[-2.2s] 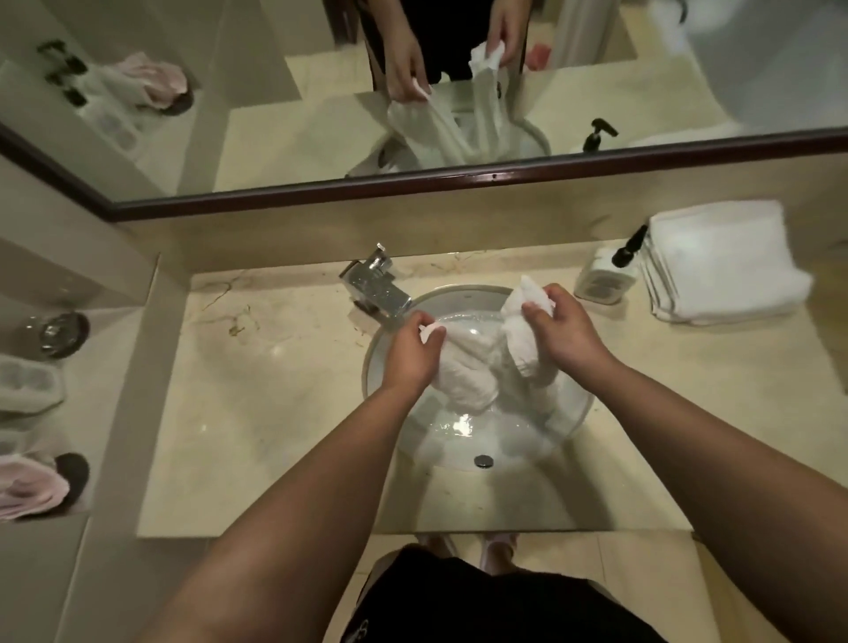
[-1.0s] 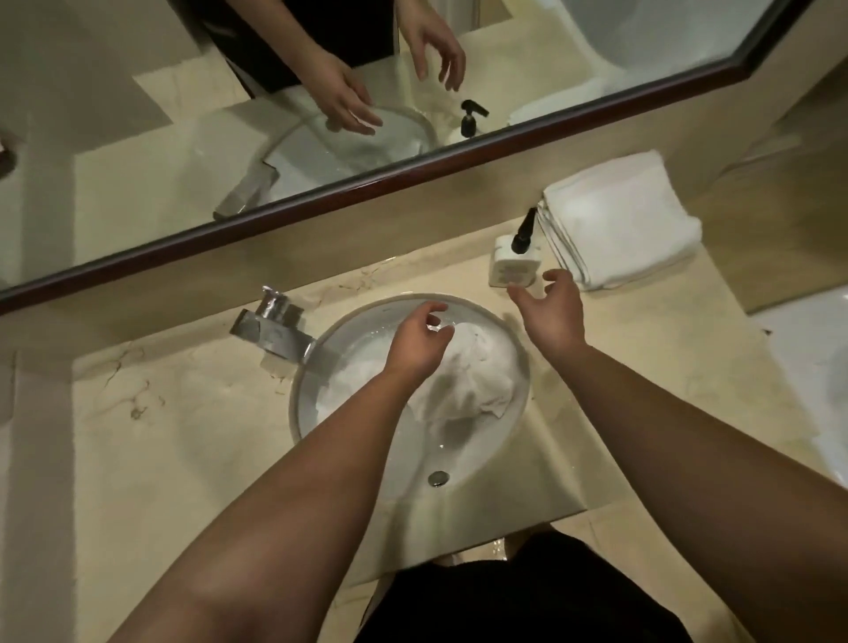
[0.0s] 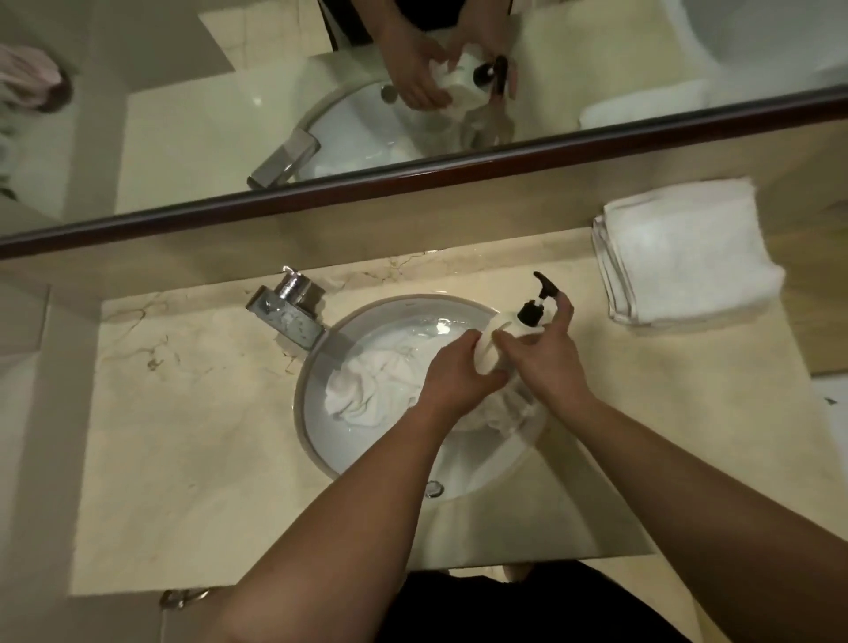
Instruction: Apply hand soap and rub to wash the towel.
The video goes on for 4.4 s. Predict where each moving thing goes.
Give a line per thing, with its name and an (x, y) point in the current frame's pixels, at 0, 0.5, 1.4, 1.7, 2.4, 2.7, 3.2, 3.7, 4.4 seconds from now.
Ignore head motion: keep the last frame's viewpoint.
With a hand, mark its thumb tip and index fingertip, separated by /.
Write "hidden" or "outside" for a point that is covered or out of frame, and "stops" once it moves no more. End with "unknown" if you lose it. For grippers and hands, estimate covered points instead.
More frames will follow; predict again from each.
white towel with black flower emblem: (404, 375) (404, 375) (404, 375) (404, 375) (404, 375) (404, 375) (404, 375) (460, 388) (433, 401)
white soap bottle with black pump: (506, 337) (395, 421) (467, 428) (516, 379) (560, 270) stops
left hand: (508, 371)/(490, 354) (404, 464)/(391, 444) (470, 468)/(456, 456) (515, 414)/(502, 385) (541, 284)/(539, 252) (530, 293)/(542, 251) (456, 346)/(464, 345) (479, 354)/(465, 340) (408, 364)/(419, 380)
right hand: (496, 333)/(552, 291) (362, 439)/(400, 354) (441, 428)/(479, 370) (528, 356)/(526, 357) (564, 281)/(579, 256) (561, 292)/(587, 263) (494, 405)/(490, 419) (479, 405)/(479, 406) (477, 394)/(477, 401)

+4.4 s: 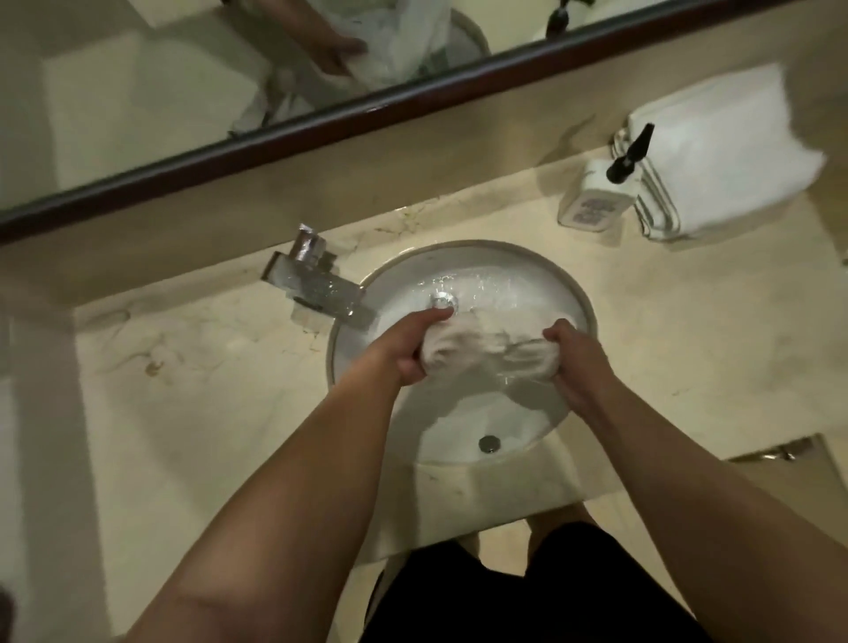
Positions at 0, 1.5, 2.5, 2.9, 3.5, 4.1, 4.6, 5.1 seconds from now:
white towel with black flower emblem: (490, 347) (480, 353) (504, 339) (517, 340) (510, 335) (477, 334) (502, 348) (489, 331)
left hand: (455, 313)/(468, 329) (354, 336)/(362, 349) (417, 345)/(413, 366) (465, 347)/(445, 356) (431, 308)/(434, 325) (360, 274)/(372, 292) (473, 276)/(477, 286) (478, 364)/(441, 308)
right hand: (541, 329)/(538, 339) (557, 346)/(588, 324) (529, 253)/(526, 254) (487, 234)/(500, 276) (468, 273)/(491, 288) (553, 279)/(574, 279) (485, 275)/(455, 253) (467, 252)/(452, 288)

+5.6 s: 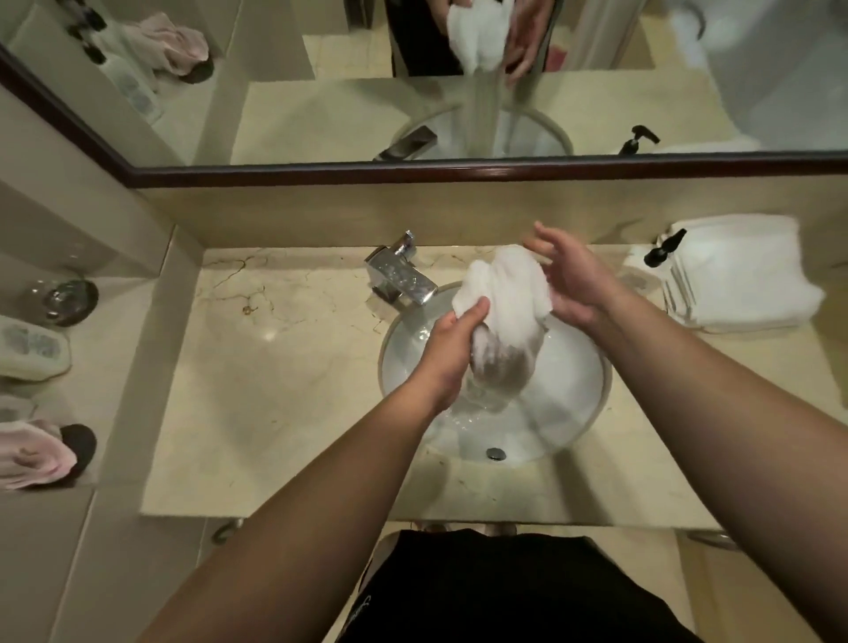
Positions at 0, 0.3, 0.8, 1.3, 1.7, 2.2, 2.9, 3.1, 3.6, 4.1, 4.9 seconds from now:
white towel with black flower emblem: (505, 318) (480, 332) (486, 336) (492, 344) (507, 363) (535, 346) (545, 313) (546, 335) (539, 347) (503, 360) (435, 298)
left hand: (489, 304)/(494, 336) (479, 285)/(482, 301) (463, 283)/(463, 307) (423, 280)/(459, 299) (450, 288)/(471, 308) (459, 292)/(480, 304) (519, 291)/(543, 313) (537, 298)/(556, 316) (521, 304)/(541, 312) (442, 309)/(457, 318) (426, 267)/(441, 287)
right hand: (527, 224)/(507, 252) (507, 293)/(478, 315) (533, 290)/(520, 313) (596, 306)/(582, 315) (562, 338)/(552, 339) (612, 313)/(582, 312) (544, 288)/(551, 336) (555, 288)/(551, 320) (533, 297)/(534, 320) (539, 284)/(538, 308) (440, 276)/(433, 313)

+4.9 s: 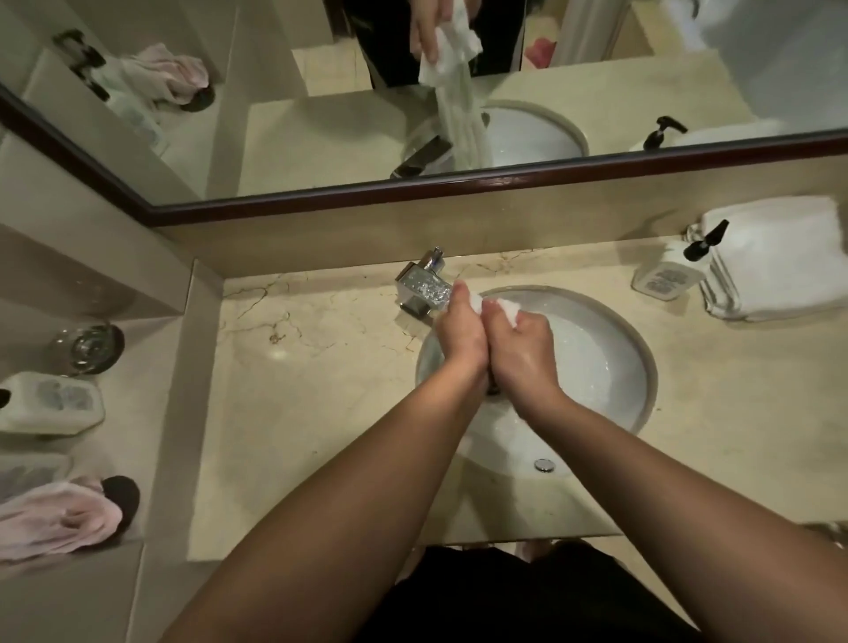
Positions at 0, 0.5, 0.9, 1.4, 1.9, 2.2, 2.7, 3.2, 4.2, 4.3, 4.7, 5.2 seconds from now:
white towel with black flower emblem: (488, 318) (501, 336) (487, 316) (521, 357) (546, 370) (536, 375) (526, 378) (541, 379) (538, 326) (520, 319) (532, 306) (536, 310)
left hand: (471, 286)/(490, 305) (486, 295)/(503, 314) (474, 299)/(493, 318) (503, 302)/(518, 321) (524, 315)/(537, 336) (500, 344)/(490, 356) (500, 377)/(484, 378) (515, 363)/(524, 382) (521, 300)/(543, 318) (501, 294)/(529, 315) (500, 282)/(529, 305) (521, 274)/(536, 301)
right hand: (494, 296)/(491, 335) (518, 268)/(507, 305) (491, 291)/(487, 325) (534, 281)/(530, 317) (567, 297)/(560, 329) (572, 345)/(575, 345) (553, 376)/(561, 384) (564, 362)/(549, 382) (551, 288)/(541, 319) (535, 301)/(527, 329) (526, 289)/(515, 319) (550, 275)/(541, 310)

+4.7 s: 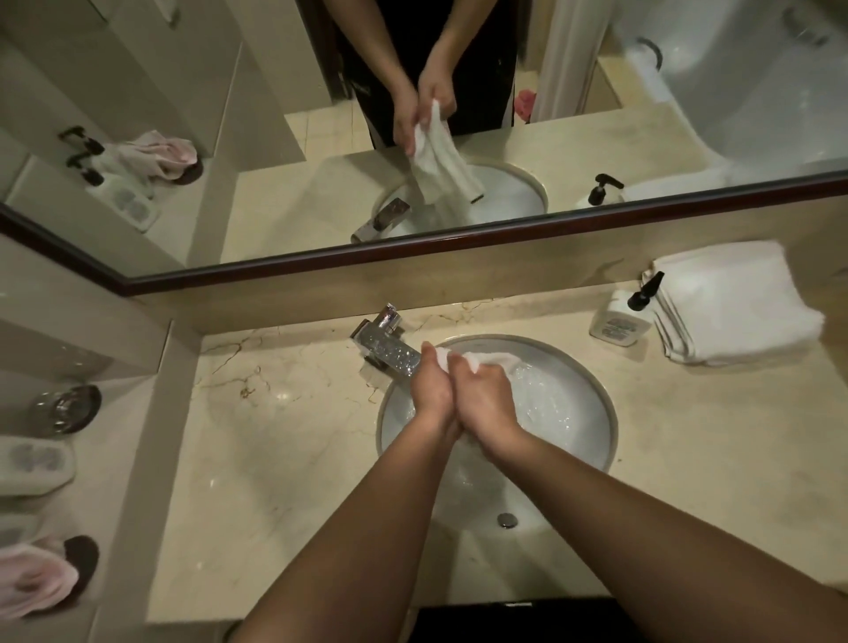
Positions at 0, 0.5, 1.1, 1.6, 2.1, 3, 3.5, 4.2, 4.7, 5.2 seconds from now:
white towel with black flower emblem: (464, 365) (466, 369) (468, 371) (476, 370) (493, 382) (500, 425) (494, 426) (492, 428) (487, 414) (492, 411)
left hand: (435, 342)/(467, 362) (451, 335)/(473, 358) (451, 330)/(476, 352) (462, 331)/(480, 355) (476, 333)/(499, 355) (465, 380)/(445, 396) (469, 428)/(450, 425) (462, 413)/(475, 428) (435, 357)/(444, 371) (479, 378)/(501, 392)
right hand: (452, 351)/(447, 379) (472, 337)/(466, 371) (475, 329)/(469, 364) (481, 321)/(473, 360) (502, 318)/(491, 349) (535, 397)/(542, 402) (519, 425)/(531, 416) (515, 416)/(508, 428) (529, 365)/(520, 377) (499, 340)/(495, 374)

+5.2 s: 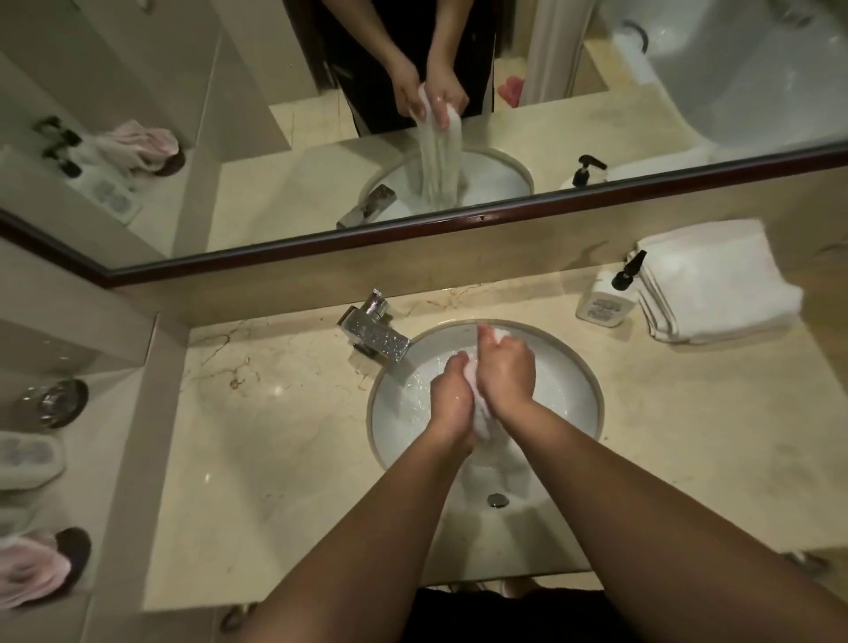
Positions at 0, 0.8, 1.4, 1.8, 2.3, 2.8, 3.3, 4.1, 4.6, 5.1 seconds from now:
white towel with black flower emblem: (477, 391) (474, 370) (490, 376) (505, 375) (519, 383) (513, 387) (488, 385) (487, 412) (478, 400) (479, 406)
left hand: (464, 359)/(486, 372) (463, 330)/(485, 354) (475, 342)/(499, 357) (482, 323)/(504, 345) (497, 331)/(529, 351) (489, 330)/(510, 349) (464, 318)/(484, 338) (446, 388)/(434, 400) (459, 407)/(437, 405) (461, 397)/(462, 409)
right hand: (483, 320)/(480, 355) (474, 323)/(473, 357) (494, 319)/(490, 351) (510, 303)/(505, 336) (525, 303)/(516, 340) (517, 299)/(508, 346) (484, 296)/(482, 344) (522, 388)/(530, 387) (505, 387)/(520, 389) (499, 387)/(495, 396)

